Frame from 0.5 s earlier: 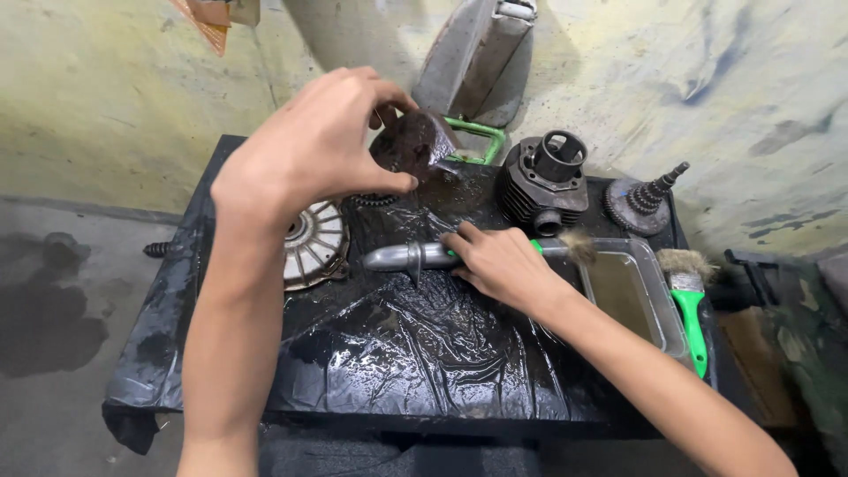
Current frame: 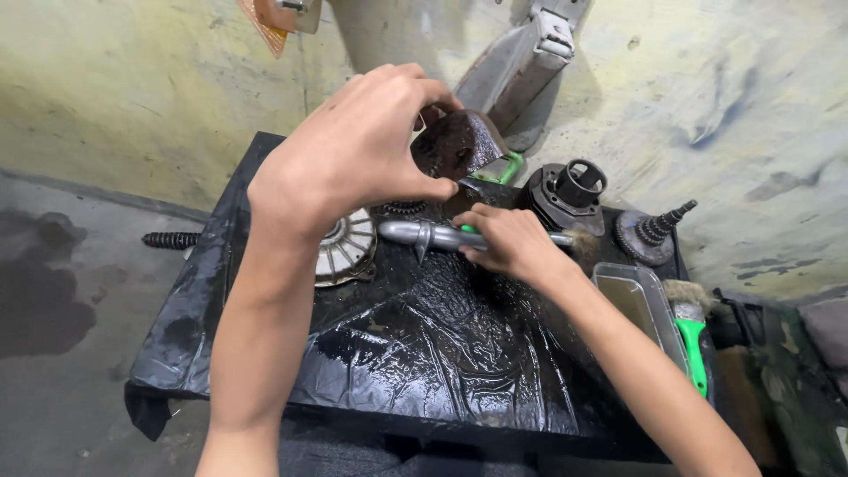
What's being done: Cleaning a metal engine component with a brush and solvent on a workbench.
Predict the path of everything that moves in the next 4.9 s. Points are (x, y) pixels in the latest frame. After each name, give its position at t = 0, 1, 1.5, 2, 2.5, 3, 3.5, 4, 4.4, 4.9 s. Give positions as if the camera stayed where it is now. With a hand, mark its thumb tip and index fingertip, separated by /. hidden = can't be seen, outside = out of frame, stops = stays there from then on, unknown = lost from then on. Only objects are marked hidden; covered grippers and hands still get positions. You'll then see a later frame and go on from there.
small dark metal plate: (457, 147) (523, 305) (533, 302) (584, 295) stops
green-handled paintbrush: (530, 237) (660, 262) (545, 255) (543, 268) (534, 273) (536, 272) (563, 281) (541, 270) (525, 284) (551, 268)
curved silver metal pipe: (450, 238) (470, 239) stops
left hand: (446, 190)/(453, 116) (474, 328)/(486, 277) (458, 326)/(453, 279) (473, 229)/(464, 221) (464, 245)/(463, 232) (466, 247)/(467, 233) (469, 247)/(473, 233) (494, 252)/(488, 240) (460, 240)/(463, 233) (458, 239)/(463, 230)
right hand: (467, 253)/(458, 221) (647, 246)/(627, 236) (571, 236)/(560, 228) (568, 267)/(557, 266) (556, 269)/(548, 266) (565, 259)/(559, 255) (573, 258)/(570, 251) (566, 260)/(576, 254) (543, 270)/(553, 258) (577, 252)/(585, 240)

